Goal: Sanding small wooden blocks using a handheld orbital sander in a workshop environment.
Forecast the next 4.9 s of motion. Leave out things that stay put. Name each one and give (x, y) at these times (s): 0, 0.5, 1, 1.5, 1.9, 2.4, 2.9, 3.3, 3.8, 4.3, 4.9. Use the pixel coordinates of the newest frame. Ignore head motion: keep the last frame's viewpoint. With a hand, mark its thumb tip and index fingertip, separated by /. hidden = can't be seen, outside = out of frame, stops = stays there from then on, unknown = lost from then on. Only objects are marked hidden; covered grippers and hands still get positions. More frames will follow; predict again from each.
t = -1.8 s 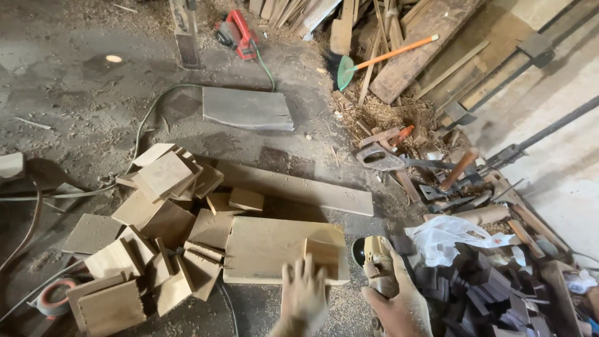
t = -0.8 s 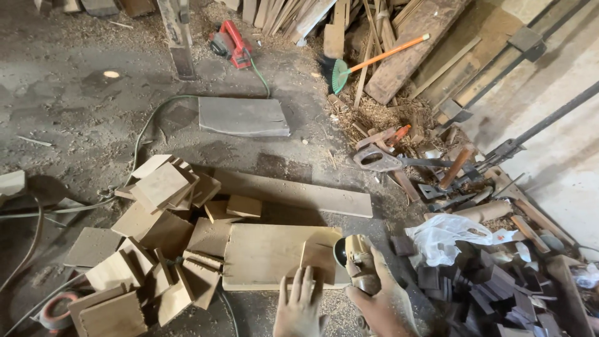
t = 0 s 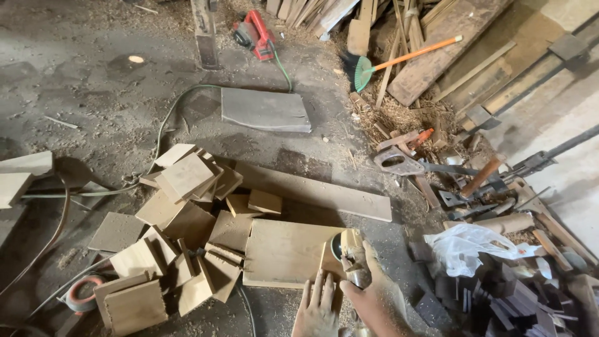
yellow handheld disc sander: (353, 256) (351, 256) (346, 261) (350, 252) (378, 268) (398, 273) (402, 277) (394, 273) (375, 270) (359, 269) (354, 262)
left hand: (348, 318)/(339, 282) (346, 320)/(337, 284) (346, 322)/(335, 285) (342, 325)/(334, 283) (344, 324)/(334, 278) (319, 266)/(324, 240) (332, 275)/(323, 250) (353, 294)/(332, 263) (354, 320)/(340, 281) (351, 318)/(341, 285) (342, 320)/(337, 291)
right hand: (348, 286)/(370, 240) (347, 287)/(369, 241) (343, 293)/(364, 244) (348, 281)/(368, 236) (371, 294)/(397, 252) (387, 306)/(414, 260) (391, 309)/(413, 263) (384, 304)/(410, 258) (368, 301)/(391, 258) (354, 301)/(374, 252) (351, 294)/(372, 248)

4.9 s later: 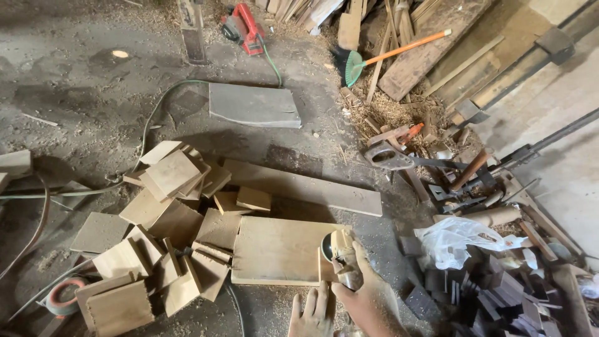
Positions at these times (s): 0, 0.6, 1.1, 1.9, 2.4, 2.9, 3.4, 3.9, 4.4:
yellow handheld disc sander: (343, 256) (335, 256) (361, 260) (372, 261) (408, 276) (399, 265) (374, 267) stops
small square wooden block: (212, 252) (212, 252) (212, 252) (212, 252) (212, 252) (212, 252) (211, 253) (213, 244) (321, 262)
left hand: (333, 314)/(327, 286) (336, 326)/(328, 289) (338, 329)/(327, 282) (333, 328)/(330, 283) (327, 261)/(331, 250) unknown
right hand: (339, 288)/(361, 242) (331, 288)/(351, 241) (353, 288)/(379, 245) (364, 285)/(390, 240) (392, 309)/(425, 261) (388, 308)/(416, 251) (367, 309)/(387, 255) (363, 306)/(387, 252) (367, 304)/(387, 254)

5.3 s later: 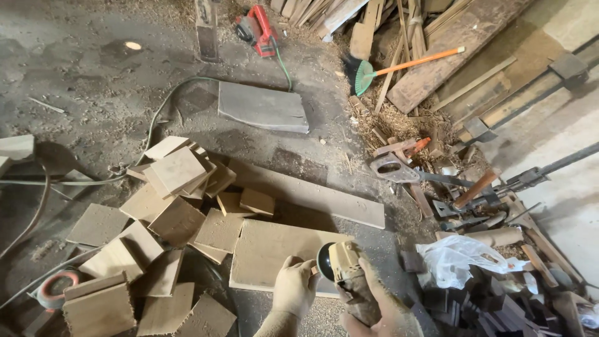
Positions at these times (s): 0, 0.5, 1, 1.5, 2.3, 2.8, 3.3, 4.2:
yellow handheld disc sander: (349, 275) (360, 270) (362, 266) (357, 274) (361, 268) (359, 270) (352, 271) (408, 275)
small square wooden block: (315, 271) (319, 270) (320, 269) (318, 274) (321, 270) (320, 270) (316, 271) (329, 259)
right hand: (348, 320)/(361, 261) (359, 313)/(372, 255) (360, 309)/(374, 250) (355, 312)/(368, 258) (359, 308)/(377, 251) (360, 309)/(368, 254) (352, 309)/(370, 251) (396, 315)/(422, 261)

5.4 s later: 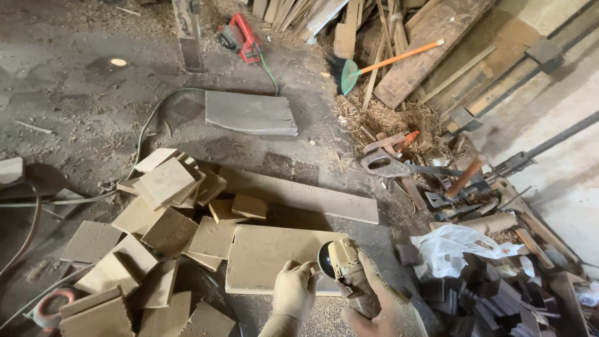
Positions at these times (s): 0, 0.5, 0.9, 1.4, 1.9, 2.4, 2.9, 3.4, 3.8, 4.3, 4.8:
yellow handheld disc sander: (349, 271) (354, 269) (387, 261) (345, 272) (371, 259) (396, 266) (376, 267) (354, 272) (366, 265) (346, 271) (409, 262)
small square wooden block: (315, 271) (317, 270) (329, 264) (316, 273) (329, 268) (327, 259) (327, 267) (321, 272) (326, 269) (318, 270) (332, 265)
right hand: (354, 313)/(360, 258) (358, 307)/(369, 248) (381, 300)/(401, 240) (349, 312)/(362, 252) (369, 294)/(389, 236) (388, 307)/(414, 256) (375, 308)/(391, 250) (356, 312)/(369, 254) (365, 304)/(379, 242) (352, 310)/(362, 253) (398, 300)/(428, 248)

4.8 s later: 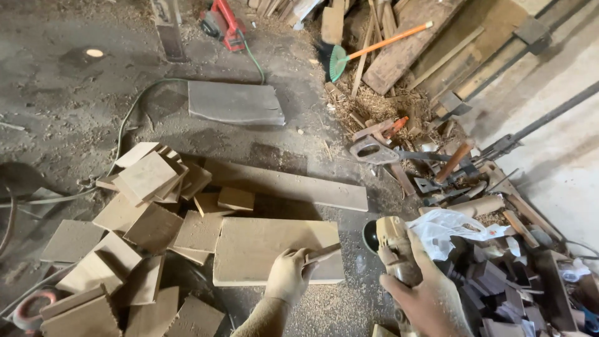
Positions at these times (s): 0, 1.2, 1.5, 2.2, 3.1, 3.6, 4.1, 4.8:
yellow handheld disc sander: (395, 248) (352, 253) (329, 261) (350, 258) (394, 251) (386, 264) (347, 253) (328, 244)
small square wooden block: (321, 255) (314, 257) (304, 260) (313, 260) (321, 253) (311, 253) (309, 255) (307, 251)
left hand: (313, 267)/(312, 261) (314, 263)/(314, 255) (311, 260)/(312, 264) (312, 263)/(314, 257) (314, 264)/(316, 257) (307, 262)/(290, 235) (313, 301)/(307, 268) (318, 311)/(304, 265)
right hand: (385, 286)/(414, 234) (353, 293)/(368, 236) (332, 302)/(347, 242) (350, 294)/(369, 235) (384, 286)/(408, 231) (376, 299)/(400, 253) (344, 283)/(361, 237) (327, 275)/(342, 228)

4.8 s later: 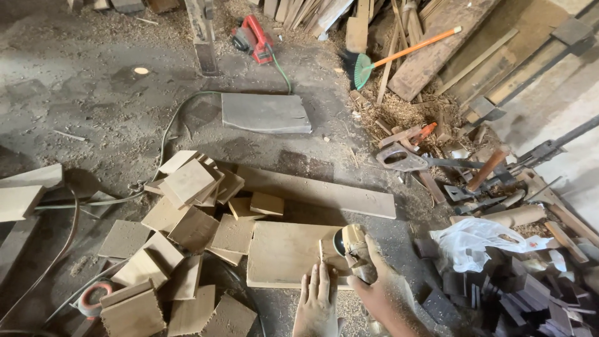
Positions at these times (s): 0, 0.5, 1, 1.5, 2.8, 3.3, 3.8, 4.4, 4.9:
yellow handheld disc sander: (357, 251) (343, 249) (345, 257) (361, 259) (343, 259) (406, 265) (423, 279) (413, 273) (408, 264)
left hand: (345, 317)/(332, 270) (344, 319)/(332, 273) (344, 313)/(331, 276) (345, 320)/(332, 274) (345, 321)/(330, 277) (339, 277)/(327, 263) (346, 268)/(343, 236) (325, 265)/(311, 248) (339, 302)/(328, 266)
right hand: (356, 281)/(371, 235) (346, 278)/(358, 231) (345, 286)/(361, 240) (356, 290)/(378, 243) (347, 290)/(359, 244) (397, 296)/(421, 251) (411, 312)/(436, 265) (401, 307)/(429, 265) (397, 298)/(418, 249)

